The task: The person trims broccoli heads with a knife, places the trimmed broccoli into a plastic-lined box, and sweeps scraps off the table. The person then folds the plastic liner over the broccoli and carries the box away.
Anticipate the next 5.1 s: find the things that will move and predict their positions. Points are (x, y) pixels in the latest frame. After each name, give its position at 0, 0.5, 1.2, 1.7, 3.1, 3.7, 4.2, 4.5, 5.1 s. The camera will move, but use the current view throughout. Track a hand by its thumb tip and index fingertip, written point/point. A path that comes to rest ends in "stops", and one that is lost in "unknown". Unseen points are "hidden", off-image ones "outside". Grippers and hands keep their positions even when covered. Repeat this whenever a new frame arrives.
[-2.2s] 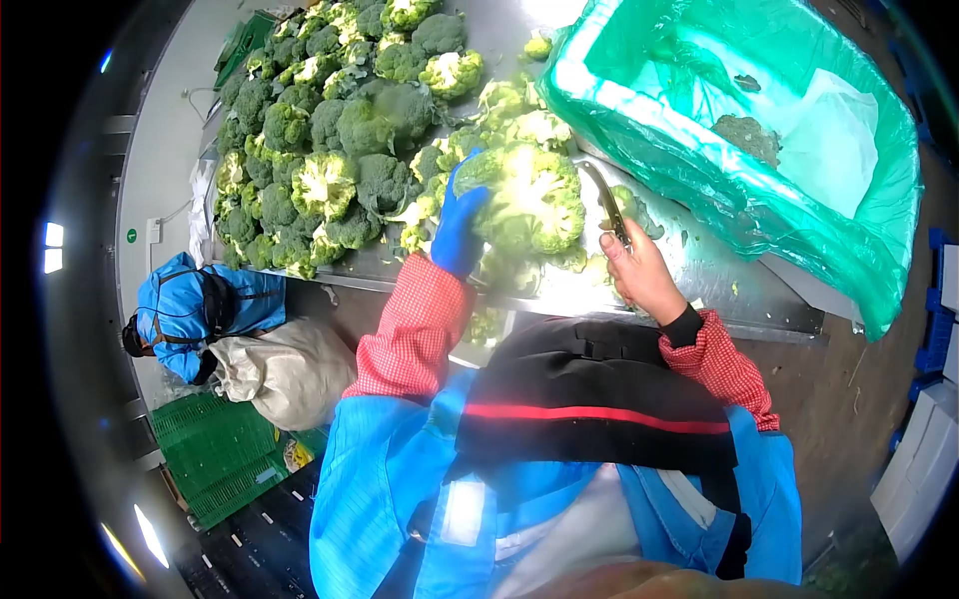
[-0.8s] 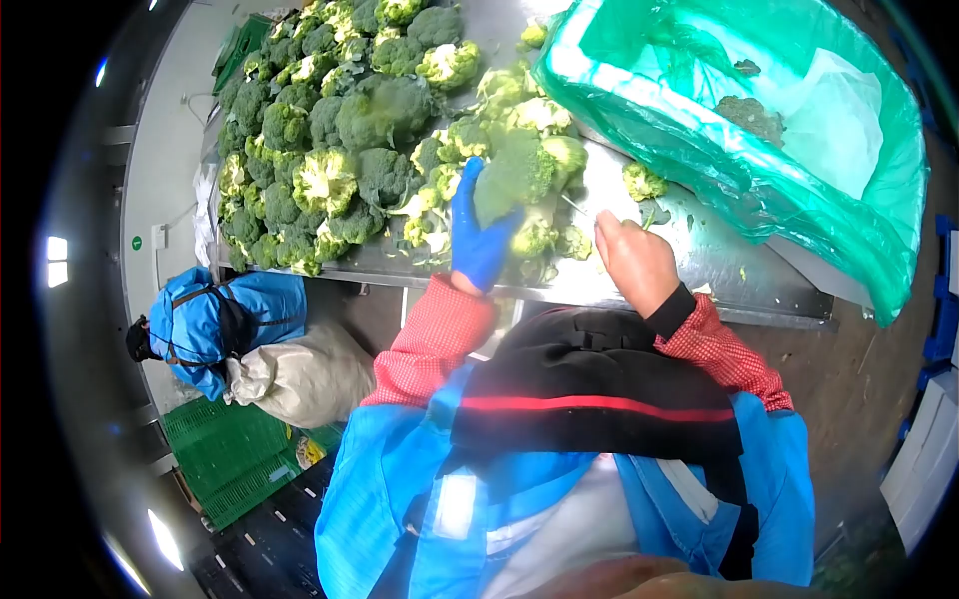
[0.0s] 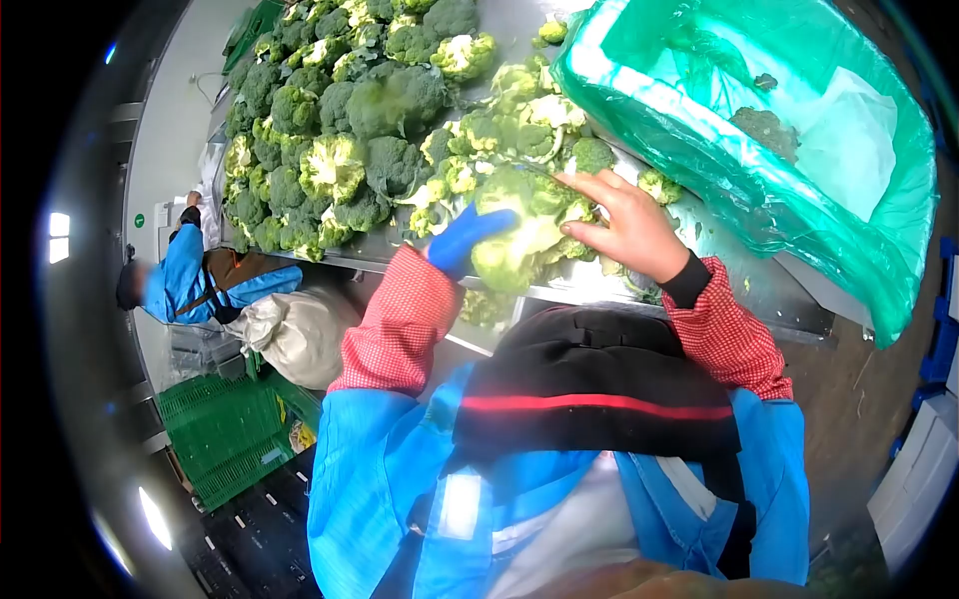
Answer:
knife with curved blade: (566, 177) (600, 230) (601, 223) (585, 213) (588, 228) (680, 246) (704, 270) (689, 208) (680, 241)
large broccoli head: (524, 225) (523, 207) (526, 211) (528, 213) outside stops
leafy broccoli head: (766, 133) (766, 133) (766, 133) (766, 133) (766, 133) (749, 144) (704, 24) (575, 173) (629, 215)
left hand: (509, 216)/(522, 193) (521, 209)/(512, 175) (531, 200)/(504, 159) (537, 205)/(508, 156) outside (756, 162)/(757, 118) (685, 2)/outside (503, 125)/(559, 119) (623, 210)/(603, 179)
right hand: (577, 216)/(575, 173) (614, 244)/(623, 241) (622, 244)/(632, 241) (595, 233)/(601, 236) (593, 249)/(601, 238) (684, 267)/(689, 257) (693, 266)/(696, 262) (683, 245)/(668, 205) (682, 251)/(691, 238)

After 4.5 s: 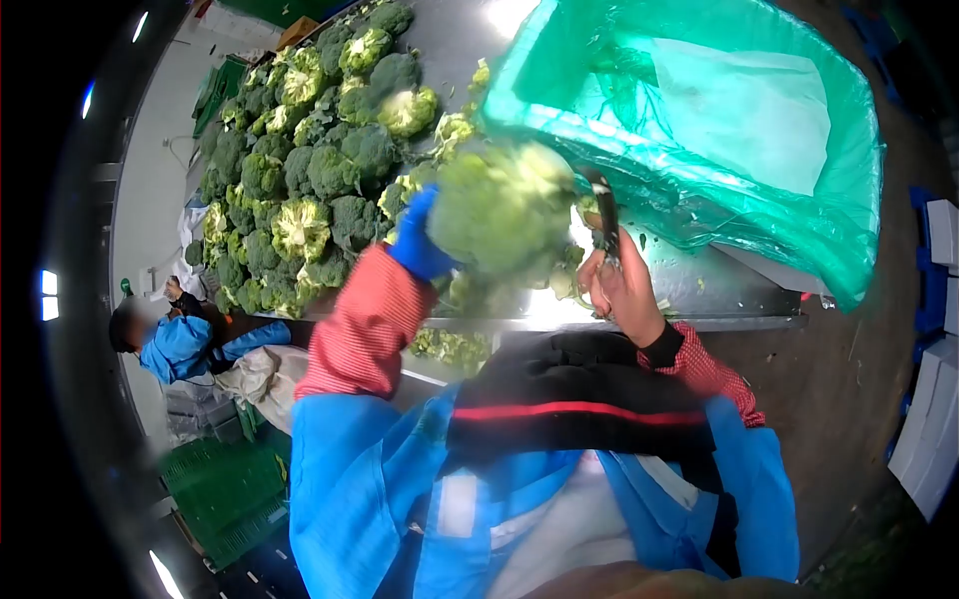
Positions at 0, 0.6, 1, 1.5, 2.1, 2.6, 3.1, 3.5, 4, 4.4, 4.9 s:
knife with curved blade: (607, 222) (616, 254) (617, 259) (620, 255) (635, 252) (591, 237) (539, 257) (529, 256) (521, 257) (519, 255) (489, 200)
leafy broccoli head: (502, 210) (567, 239) (577, 239) (578, 239) (565, 248) (495, 256) (473, 238) (472, 239) (471, 242) (471, 244) (450, 255)
left hand: (431, 178)/(483, 163) (559, 235)/(540, 210) (574, 228)/(553, 212) (588, 228)/(561, 207) (554, 253)/(539, 213) (472, 267)/(456, 214) (468, 255)/(443, 206) (472, 257)/(445, 218) (467, 253)/(442, 216) (458, 252)/(438, 214) (412, 237)/(428, 206)
right hand: (601, 256)/(591, 223) (619, 263)/(627, 250) (620, 285)/(629, 280) (633, 280)/(637, 278) (628, 275)/(621, 277) (593, 262)/(603, 251) (547, 279)/(557, 272) (536, 276)/(545, 268) (527, 285)/(531, 286) (525, 279)/(527, 279) (491, 256)/(506, 208)

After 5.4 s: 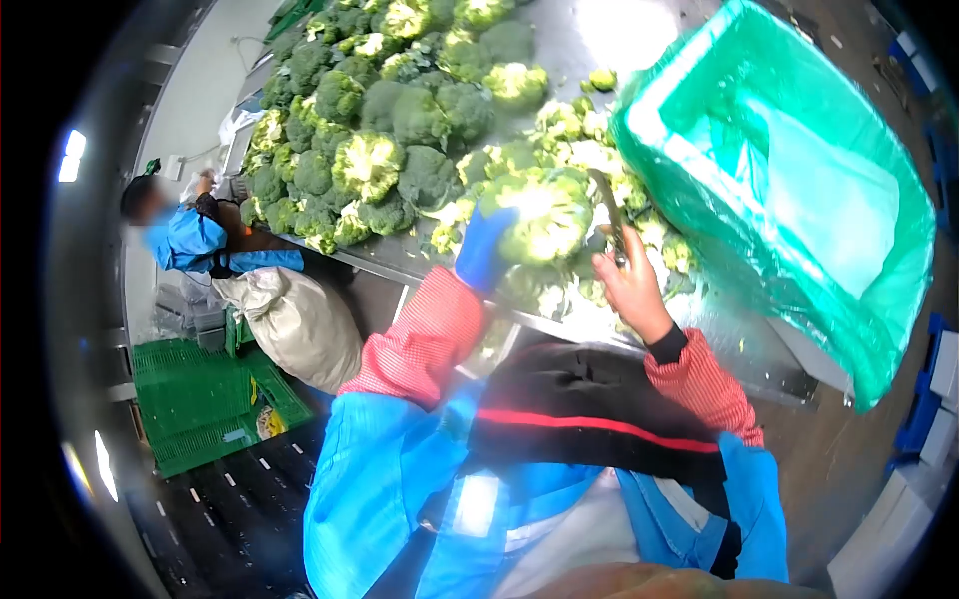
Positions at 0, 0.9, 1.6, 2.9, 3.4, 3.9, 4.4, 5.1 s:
knife with curved blade: (614, 222) (682, 335) (762, 281) (706, 244) (704, 243) (726, 277) stops
box with green plastic liner: (779, 195) (813, 206) (785, 188) (788, 144) stops
handful of broccoli florets: hidden hidden (716, 251) (687, 264) (661, 268) (414, 339) hidden hidden
handful of broccoli florets: hidden hidden hidden hidden hidden (472, 231) (463, 213) (468, 243)
left hand: (512, 209)/(519, 183) (821, 237)/(853, 202) (707, 156)/(746, 114) (600, 291)/(618, 268) (643, 280)/(637, 252) (415, 362)/(412, 331) (470, 240)/(462, 194) (494, 269)/(472, 217)
right hand: (594, 260)/(606, 234) (703, 362)/(719, 355) (779, 280)/(786, 269) (689, 258)/(701, 238) (682, 284)/(687, 250) (424, 353)/(413, 311) (489, 236)/(482, 195) (484, 229)/(475, 204)

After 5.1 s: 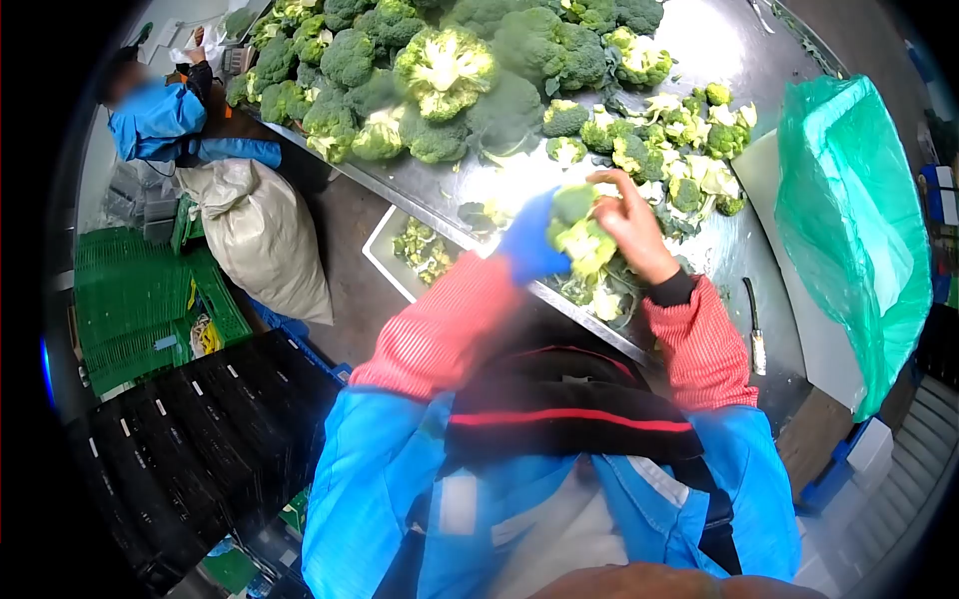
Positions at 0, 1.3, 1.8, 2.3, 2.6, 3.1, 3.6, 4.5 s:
handful of broccoli florets: (592, 132) (591, 151) (458, 285) hidden hidden hidden hidden hidden
handful of broccoli florets: hidden (721, 135) (721, 135) (713, 138) (725, 137) (703, 107) (687, 115) (444, 259)
left hand: (586, 261)/(572, 189) (564, 177)/(558, 114) (395, 284)/(365, 249) (689, 174)/(708, 129) (706, 152)/(731, 107) (716, 137)/(726, 102) (680, 161)/(687, 136) (381, 272)/(359, 275)
right hand: (597, 215)/(591, 180) (608, 189)/(617, 121) (513, 253)/(516, 198) (698, 254)/(706, 230) (751, 239)/(746, 226) (733, 202)/(741, 185) (721, 78)/(721, 68) (500, 253)/(505, 198)

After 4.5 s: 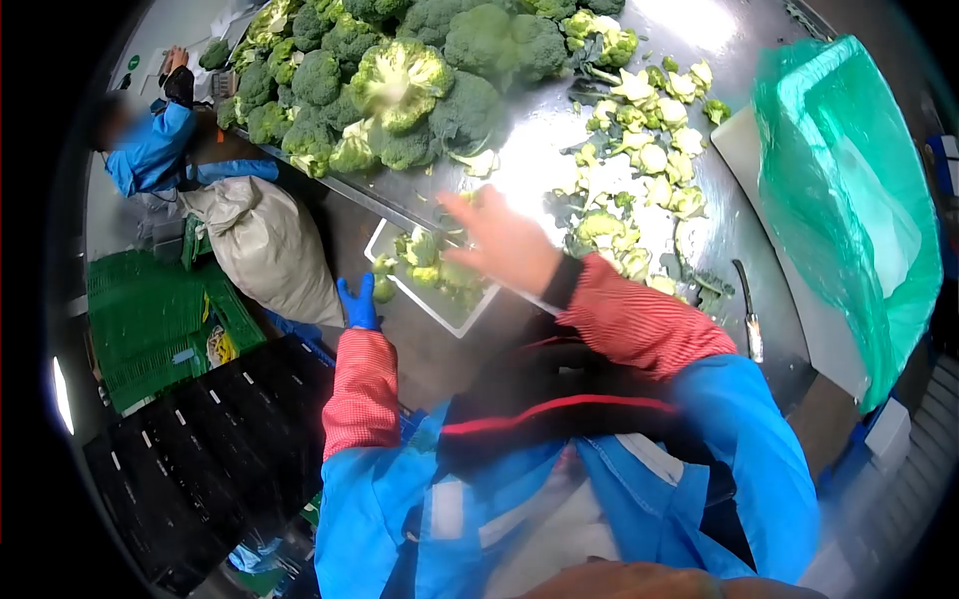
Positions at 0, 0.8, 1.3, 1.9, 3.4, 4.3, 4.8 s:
handful of broccoli florets: hidden (683, 235) (743, 248) (685, 288) (595, 190) (460, 228) hidden
left hand: (367, 277)/(350, 280) (647, 289)/(643, 207) (664, 282)/(665, 224) (489, 221)/(477, 188) (511, 177)/(535, 176) (454, 218)/(437, 184) (524, 285)/(491, 195)
right hand: (456, 255)/(455, 202) (680, 246)/(688, 219) (754, 243)/(748, 227) (679, 298)/(684, 293) (611, 209)/(619, 200) (485, 253)/(477, 221) (660, 59)/(691, 48)

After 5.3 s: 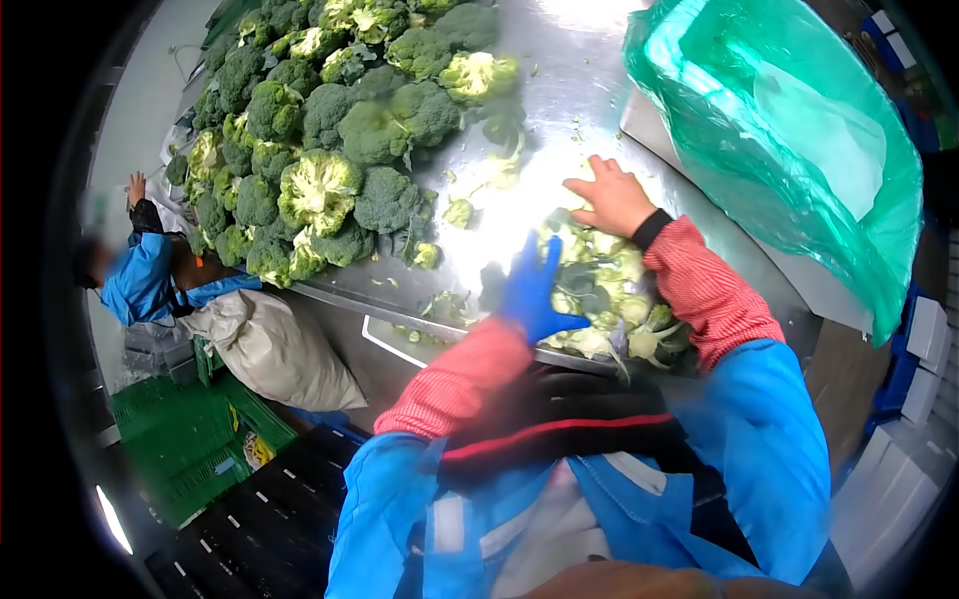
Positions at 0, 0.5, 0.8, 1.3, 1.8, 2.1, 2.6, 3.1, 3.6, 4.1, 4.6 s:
knife with curved blade: (732, 286) (732, 286) (730, 294) (768, 312) (546, 342) (610, 353) (697, 364) (759, 371) (801, 333) (756, 299) (689, 289)
box with green plastic liner: (779, 150) (779, 150) (779, 150) (791, 147) (802, 160) (791, 133) stops
pile of broccoli stem and leaf scraps: (607, 285) (676, 292) (687, 305) (793, 405) (793, 405) (710, 313) (780, 343) (836, 345) (836, 316) hidden hidden
small broccoli floret: (426, 255) (426, 255) (426, 255) (426, 255) (426, 255) (426, 255) (426, 255) (426, 255) (426, 255) (426, 255) (529, 213)
left hand: (583, 320)/(554, 238) (536, 188)/(522, 136) (630, 293)/(634, 237) (817, 226)/(836, 192) (795, 230)/(818, 202) (682, 196)/(672, 149) (770, 270)/(772, 240) (833, 336)/(836, 291) (827, 350)/(840, 337) (532, 256)/(498, 222) (535, 220)/(532, 202)
right hand: (582, 215)/(571, 183) (770, 301)/(783, 297) (736, 346)/(753, 337) (778, 372)/(788, 372) (602, 389)/(602, 362) (554, 341)/(552, 327) (697, 381)/(699, 358) (807, 394)/(809, 383) (829, 364)/(838, 352) (781, 351)/(790, 332) (714, 337)/(722, 314)

